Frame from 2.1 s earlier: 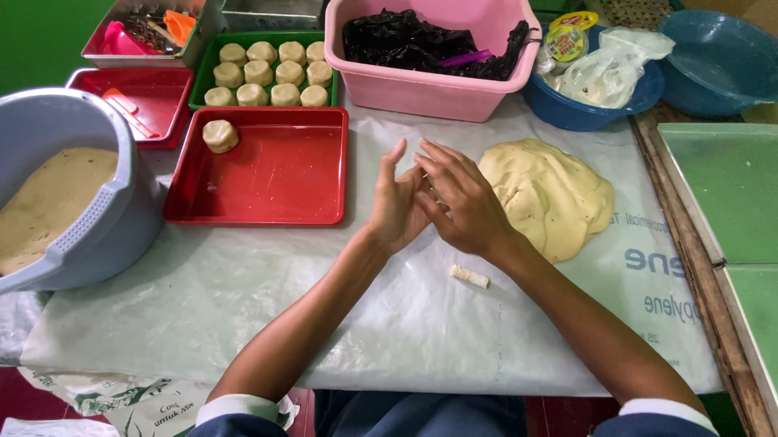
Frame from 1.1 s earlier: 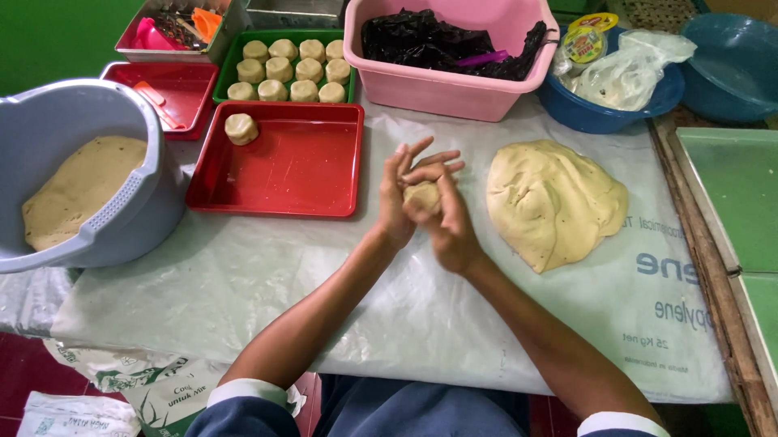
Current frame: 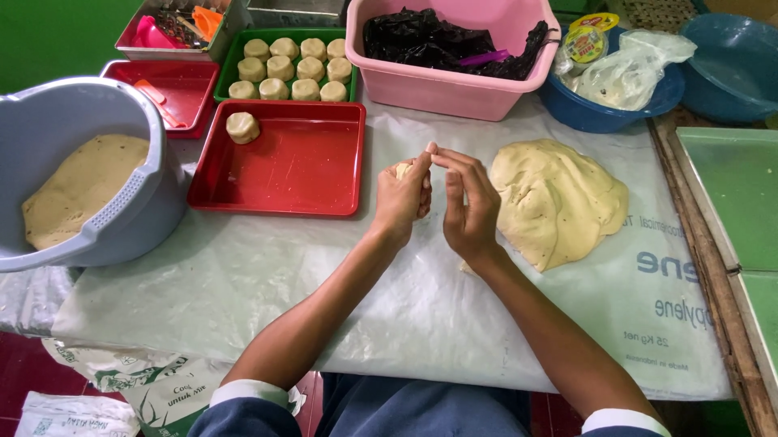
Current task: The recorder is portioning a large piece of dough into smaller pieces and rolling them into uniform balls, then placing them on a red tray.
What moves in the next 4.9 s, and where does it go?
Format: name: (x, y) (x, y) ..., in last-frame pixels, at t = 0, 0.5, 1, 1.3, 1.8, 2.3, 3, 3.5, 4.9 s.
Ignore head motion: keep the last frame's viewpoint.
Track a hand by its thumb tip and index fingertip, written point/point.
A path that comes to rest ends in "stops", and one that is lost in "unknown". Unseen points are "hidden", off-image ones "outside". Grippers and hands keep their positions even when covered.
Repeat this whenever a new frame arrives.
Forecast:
small piece of pale dough: (406, 176) (409, 181) (445, 180) (462, 188) (410, 212) (451, 209) (464, 209) (407, 205) hidden
left hand: (429, 146)/(423, 187) (401, 136)/(424, 159) (396, 140)/(451, 168) (411, 142)/(454, 193) (377, 138)/(426, 133) (432, 184)/(454, 134) (480, 225)/(455, 148) (379, 146)/(372, 104) (443, 200)/(431, 124)
right hand: (448, 170)/(430, 157) (422, 176)/(428, 172) (418, 178)/(432, 147) (438, 167)/(438, 169) (382, 223)/(391, 182) (474, 166)/(473, 124) (497, 171)/(474, 108) (424, 204)/(408, 159) (453, 176)/(449, 219)

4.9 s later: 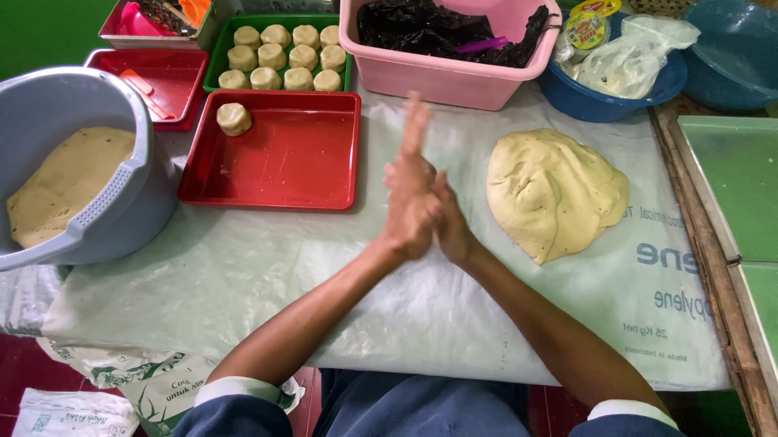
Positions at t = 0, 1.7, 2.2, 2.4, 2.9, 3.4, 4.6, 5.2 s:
small piece of pale dough: hidden (404, 196) (475, 209) (474, 207) (472, 203) (396, 197) (442, 162) (445, 182)
left hand: (439, 191)/(425, 111) (385, 158)/(374, 92) (487, 278)/(471, 155) (440, 222)/(429, 117) (487, 228)/(467, 148) (371, 141)/(366, 88) (445, 159)/(444, 151) (456, 175)/(430, 135)
right hand: (449, 166)/(445, 210) (412, 206)/(404, 155) (511, 145)/(484, 103) (436, 219)/(436, 143) (523, 151)/(494, 97) (409, 210)/(401, 164) (420, 191)/(445, 120) (417, 193)/(422, 153)

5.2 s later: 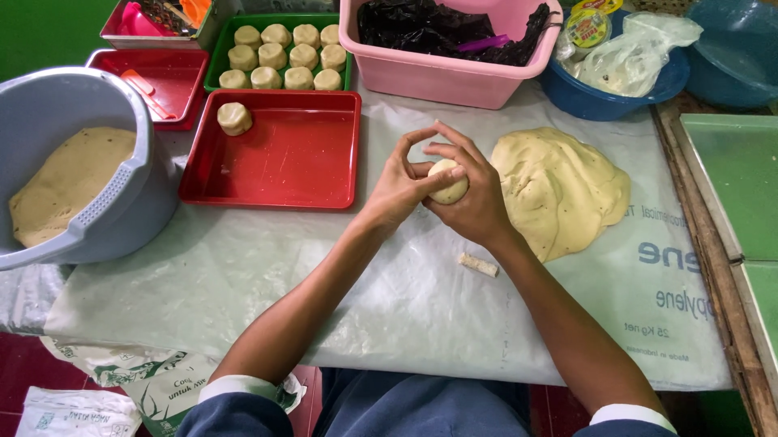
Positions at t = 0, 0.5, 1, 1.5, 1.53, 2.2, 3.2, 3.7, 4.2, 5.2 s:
small piece of pale dough: (447, 181) (446, 178) (454, 177) (450, 178) (450, 177) (454, 178) (428, 161) (437, 161) (440, 173) (448, 181)
left hand: (459, 174)/(432, 133) (457, 181)/(435, 136) (450, 163)/(430, 137) (456, 179)/(430, 135) (456, 178)/(432, 136) (458, 189)/(436, 135) (413, 131)/(417, 125) (429, 136)/(433, 148) (448, 168)/(428, 134) (455, 186)/(438, 135)
right hand: (420, 192)/(425, 151) (423, 194)/(432, 132) (429, 186)/(434, 160) (422, 188)/(424, 163) (425, 187)/(427, 162) (421, 188)/(433, 165) (417, 173)/(430, 142) (437, 174)/(436, 145) (419, 188)/(426, 142) (418, 191)/(429, 143)

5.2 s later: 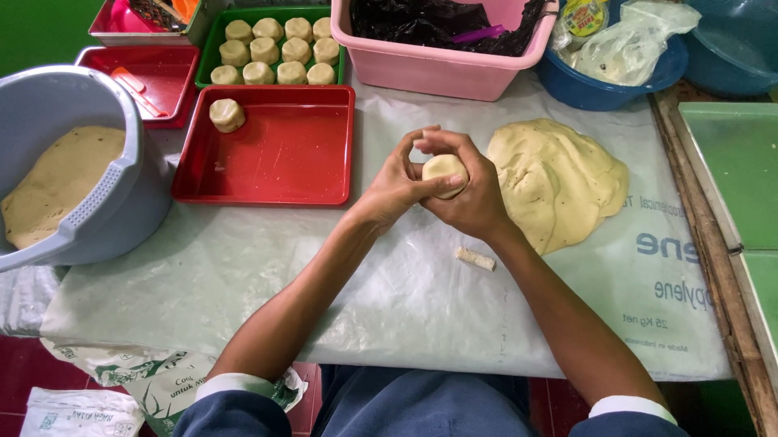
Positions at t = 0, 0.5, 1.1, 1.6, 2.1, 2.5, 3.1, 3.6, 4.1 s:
small piece of pale dough: (445, 176) (448, 179) (433, 158) (435, 159) (439, 155) (434, 164) (450, 177) stops
left hand: (452, 181)/(435, 129) (447, 168)/(432, 134) (428, 138)/(425, 122) (447, 156)/(419, 138) (442, 155)/(442, 144) (444, 161)/(449, 165) (451, 174)/(448, 166) (451, 180)/(430, 133) (457, 192)/(436, 133)
right hand: (414, 187)/(425, 138) (418, 179)/(426, 165) (415, 183)/(429, 123) (421, 173)/(432, 140) (427, 172)/(438, 132) (422, 177)/(424, 139) (421, 176)/(422, 163) (415, 191)/(419, 141) (419, 188)/(427, 167)

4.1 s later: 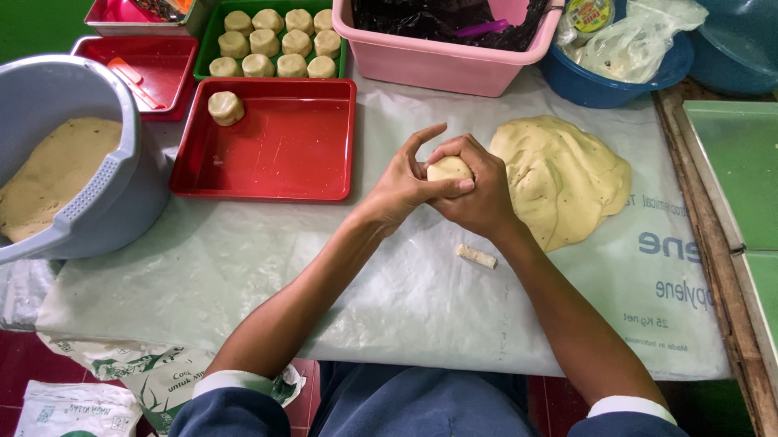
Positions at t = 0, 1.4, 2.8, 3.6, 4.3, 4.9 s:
small piece of pale dough: (450, 176) (451, 169) (453, 163) (448, 164) (436, 167) (433, 157)
left hand: (461, 187)/(439, 126) (458, 174)/(431, 119) (439, 146)/(426, 127) (463, 170)/(449, 132) (439, 143)/(440, 128) (425, 132)/(430, 119)
right hand: (421, 182)/(430, 160) (424, 191)/(425, 134) (426, 176)/(445, 122) (420, 172)/(429, 139) (417, 190)/(425, 128) (414, 180)/(433, 114)

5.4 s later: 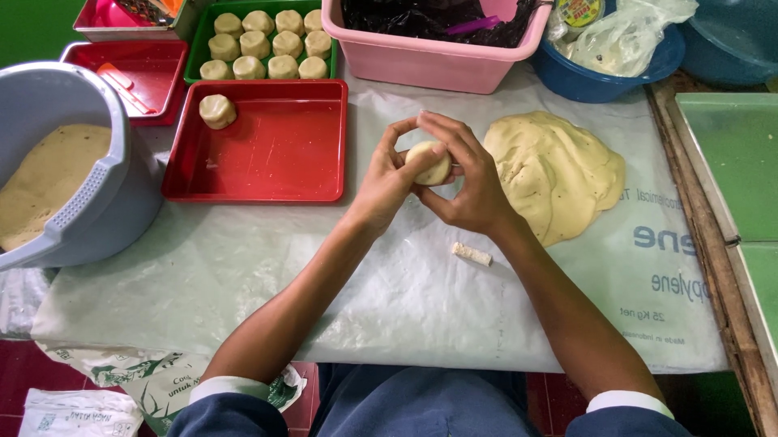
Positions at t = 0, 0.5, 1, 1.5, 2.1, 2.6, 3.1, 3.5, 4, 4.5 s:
small piece of pale dough: (428, 163) (426, 161) (425, 162) (428, 157) (437, 162) (447, 171) (447, 168) (444, 167) (430, 162) (421, 152)
left hand: (439, 148)/(423, 119) (411, 122)/(418, 122) (421, 131)/(415, 135) (421, 123)/(428, 140) (439, 149)/(450, 168) (454, 166)/(456, 182) (458, 169)/(454, 180) (450, 156)/(452, 167) (451, 160)/(441, 155) (445, 158)/(430, 145)
right hand: (407, 185)/(419, 125) (405, 181)/(420, 127) (414, 173)/(421, 145) (417, 174)/(425, 133) (418, 177)/(417, 135) (419, 178)/(420, 156) (415, 175)/(417, 142) (418, 174)/(423, 145) (420, 181)/(421, 129) (421, 178)/(424, 123)

